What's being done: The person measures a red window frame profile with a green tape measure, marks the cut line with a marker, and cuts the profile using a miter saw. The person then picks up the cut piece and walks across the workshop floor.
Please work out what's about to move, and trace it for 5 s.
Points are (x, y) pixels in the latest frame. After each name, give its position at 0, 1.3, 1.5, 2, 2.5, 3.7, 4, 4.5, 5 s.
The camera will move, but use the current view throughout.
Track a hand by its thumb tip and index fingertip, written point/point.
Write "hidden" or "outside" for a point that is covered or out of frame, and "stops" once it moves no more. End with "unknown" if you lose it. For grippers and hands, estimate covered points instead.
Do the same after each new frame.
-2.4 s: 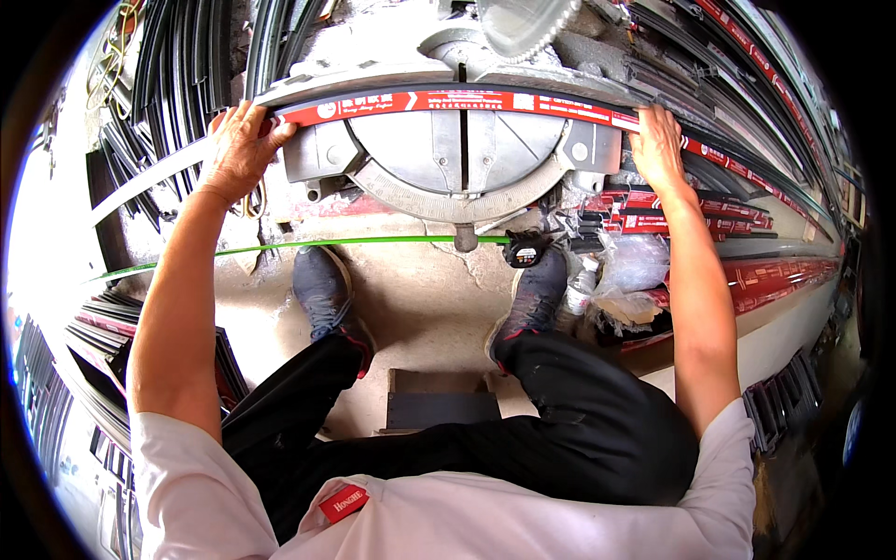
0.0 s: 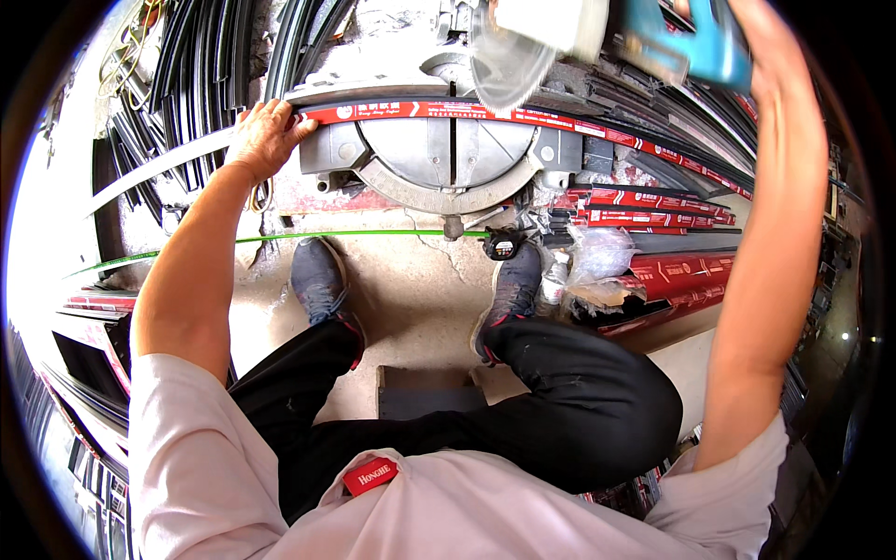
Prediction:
miter saw head with blue handle: (602, 35) (554, 135) (555, 134) (561, 127) (557, 132) (551, 132) (534, 126) (524, 126) (523, 132)

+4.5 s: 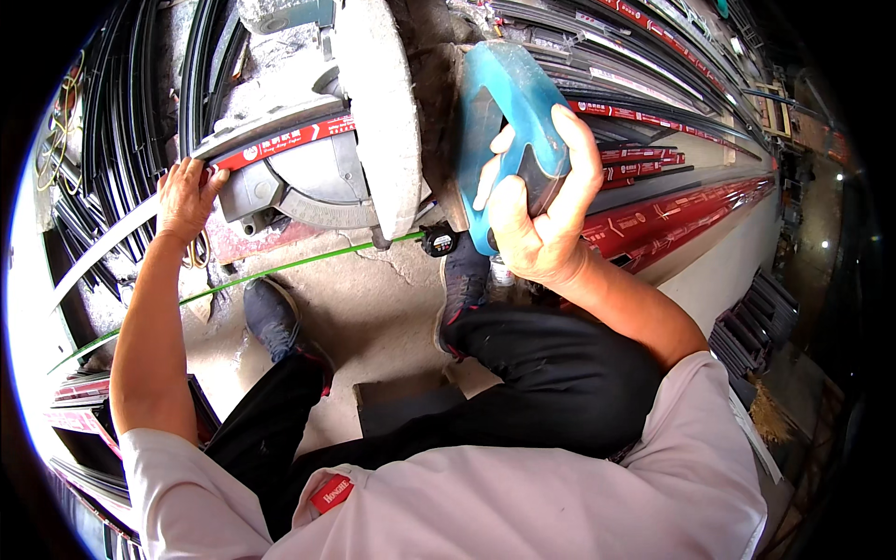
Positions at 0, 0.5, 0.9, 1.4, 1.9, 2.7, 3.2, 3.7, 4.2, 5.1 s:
red window frame profile: (232, 161) (231, 159) (229, 160) (229, 160) (230, 161) (234, 159) (232, 159) (223, 172) (162, 206) (160, 227)
miter saw head with blue handle: (427, 119) (426, 128) (423, 134) (420, 138) (419, 143) (418, 124) (400, 32) outside outside outside
green tape measure with black case: (440, 241) (440, 241) (440, 241) (440, 241) (440, 241) (440, 241) (440, 241) (440, 241) (441, 240) (466, 264)
left hand: (225, 172)/(203, 172) (227, 171)/(202, 172) (227, 171)/(202, 172) (227, 171)/(203, 172) (226, 171)/(202, 170) (230, 170)/(207, 172) (230, 170)/(208, 170) (217, 181)/(194, 162) (169, 198)/(145, 213) (157, 208)/(162, 210)
right hand: (495, 183)/(548, 110) (491, 194)/(544, 126) (485, 207)/(537, 140) (481, 214)/(533, 151) (475, 225)/(526, 162) (526, 135)/(566, 50) unknown

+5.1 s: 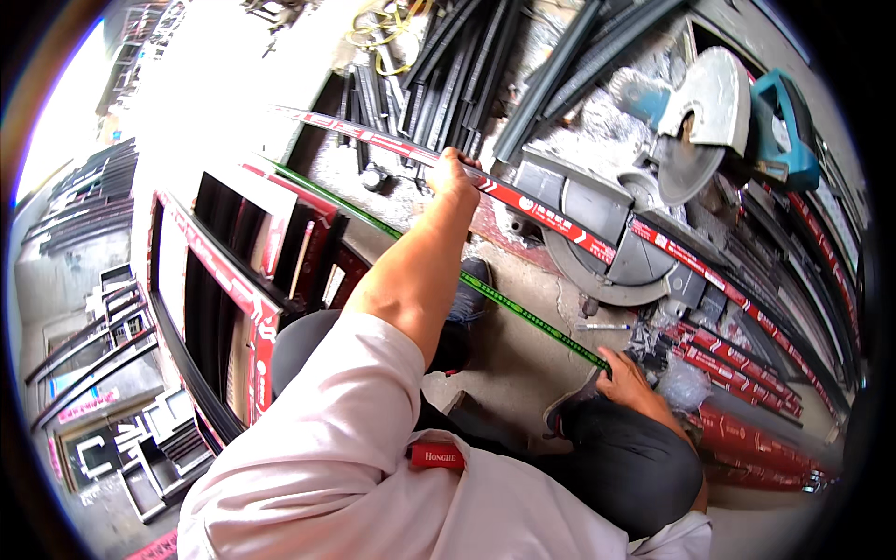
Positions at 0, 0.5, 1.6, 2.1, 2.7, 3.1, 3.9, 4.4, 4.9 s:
red window frame profile: (448, 164) (389, 119) (352, 123) (338, 126) (351, 131) (331, 120) (331, 99) stops
green tape measure with black case: (616, 372) (640, 382) (558, 497) (553, 498) (560, 493) (565, 484) (570, 499) stops
left hand: (457, 151)/(458, 155) (384, 99)/(388, 105) (332, 110)/(358, 122) (315, 115)/(348, 123) (308, 112)/(344, 111) (307, 107)/(329, 94) (265, 65)/(299, 52) (247, 66)/(275, 59) (245, 71)/(274, 62)
right hand: (604, 373)/(603, 348) (637, 368)/(635, 363) (591, 408)/(581, 404) (589, 410)/(576, 407) (587, 412)/(584, 413) (589, 423)/(597, 416) (614, 419)/(618, 393) (623, 417)/(636, 391) (626, 417)/(641, 393)

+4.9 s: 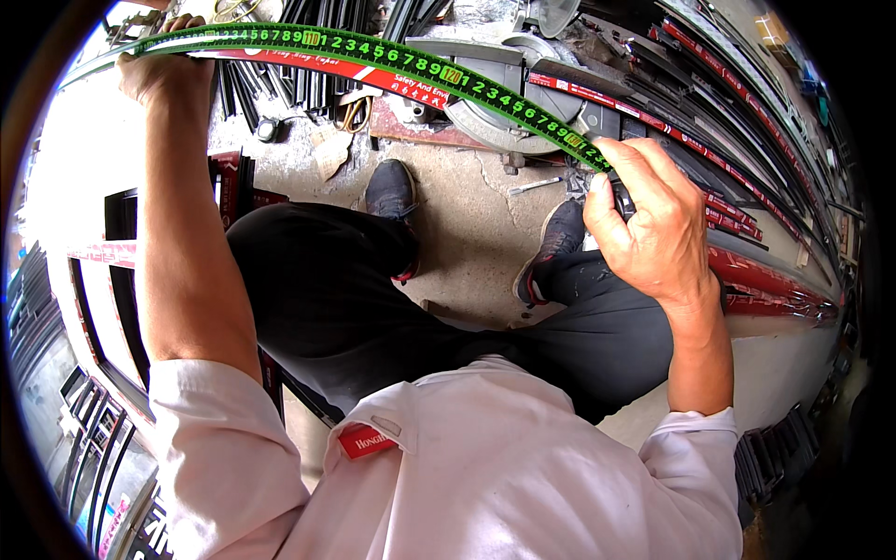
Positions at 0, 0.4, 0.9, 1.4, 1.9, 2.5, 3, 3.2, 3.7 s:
red window frame profile: (213, 50) (211, 54) (206, 56) (204, 56) (223, 38) (239, 17) (222, 9) (223, 13) (238, 4)
green tape measure with black case: (617, 189) (615, 189) (608, 178) (605, 178) (564, 171) (522, 154) (536, 141) (541, 140) (541, 124)
left hand: (134, 48)/(161, 27) (149, 42)/(171, 30) (160, 40)/(173, 37) (153, 42)/(180, 27) (171, 17)/(198, 5) outside outside outside outside
right hand: (603, 178)/(604, 145) (598, 180)/(600, 144) (590, 178)/(600, 139) (590, 182)/(587, 153) (548, 173)/(537, 143) (506, 151)/(500, 139) (519, 141)/(499, 120) (524, 137)/(503, 129) (520, 115)/(519, 134)

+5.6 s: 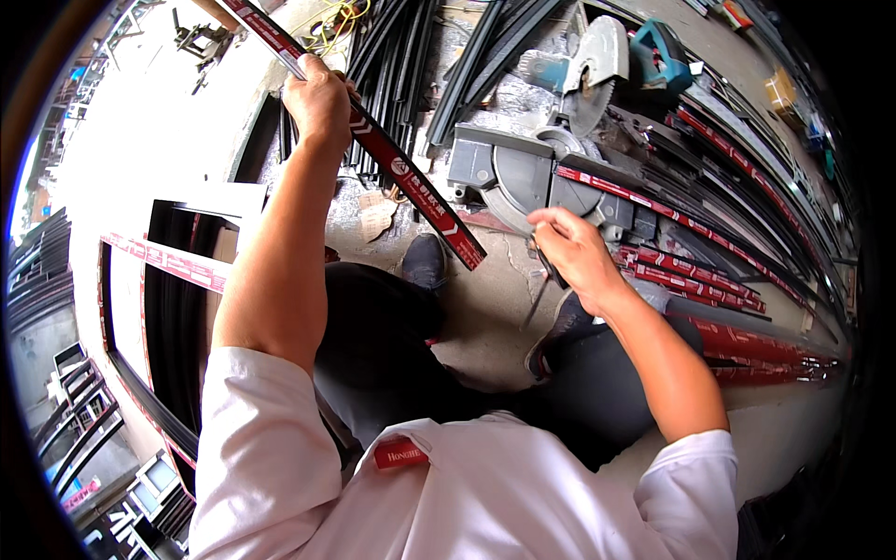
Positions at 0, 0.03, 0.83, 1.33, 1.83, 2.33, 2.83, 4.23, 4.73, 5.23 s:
red window frame profile: (329, 95) (327, 97) (363, 92) (183, 67) hidden hidden hidden hidden hidden hidden
green tape measure with black case: (550, 252) (552, 254) (532, 189) (450, 79) outside hidden hidden hidden hidden hidden
left hand: (306, 55)/(331, 73) (308, 56)/(331, 75) (382, 78)/(381, 90) (235, 24)/(232, 39) unknown
right hand: (535, 228)/(525, 225) (536, 230)/(527, 230) (513, 187)/(511, 180) (388, 154)/(416, 102) outside unknown

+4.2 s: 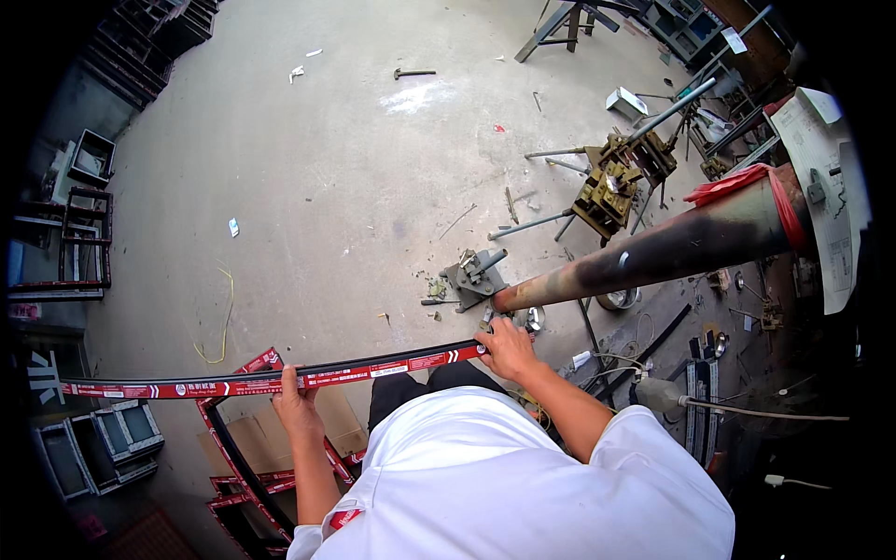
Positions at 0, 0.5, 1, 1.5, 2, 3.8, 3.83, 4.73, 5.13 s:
red window frame profile: (294, 379) (321, 198) (360, 71) (420, 32) outside (668, 81) (669, 83) (688, 133) (669, 149)
green tape measure with black case: (494, 329) (457, 167) (464, 81) (507, 48) (552, 64) (634, 84) (635, 85) (662, 116) (647, 144)
left hand: (286, 366)/(296, 367) (266, 211)/(269, 214) (309, 73)/(311, 76) (379, 32)/(380, 37) outside (672, 78)/(668, 77) (674, 80)/(670, 78) (689, 140)/(685, 139) (674, 156)/(670, 154)
right hand: (485, 358)/(481, 342) (446, 175)/(444, 163) (451, 83)/(453, 76) (498, 47)/(498, 46) (538, 59)/(546, 60) (630, 79)/(632, 83) (632, 80)/(634, 85) (663, 115)/(663, 117) (649, 142)/(648, 145)

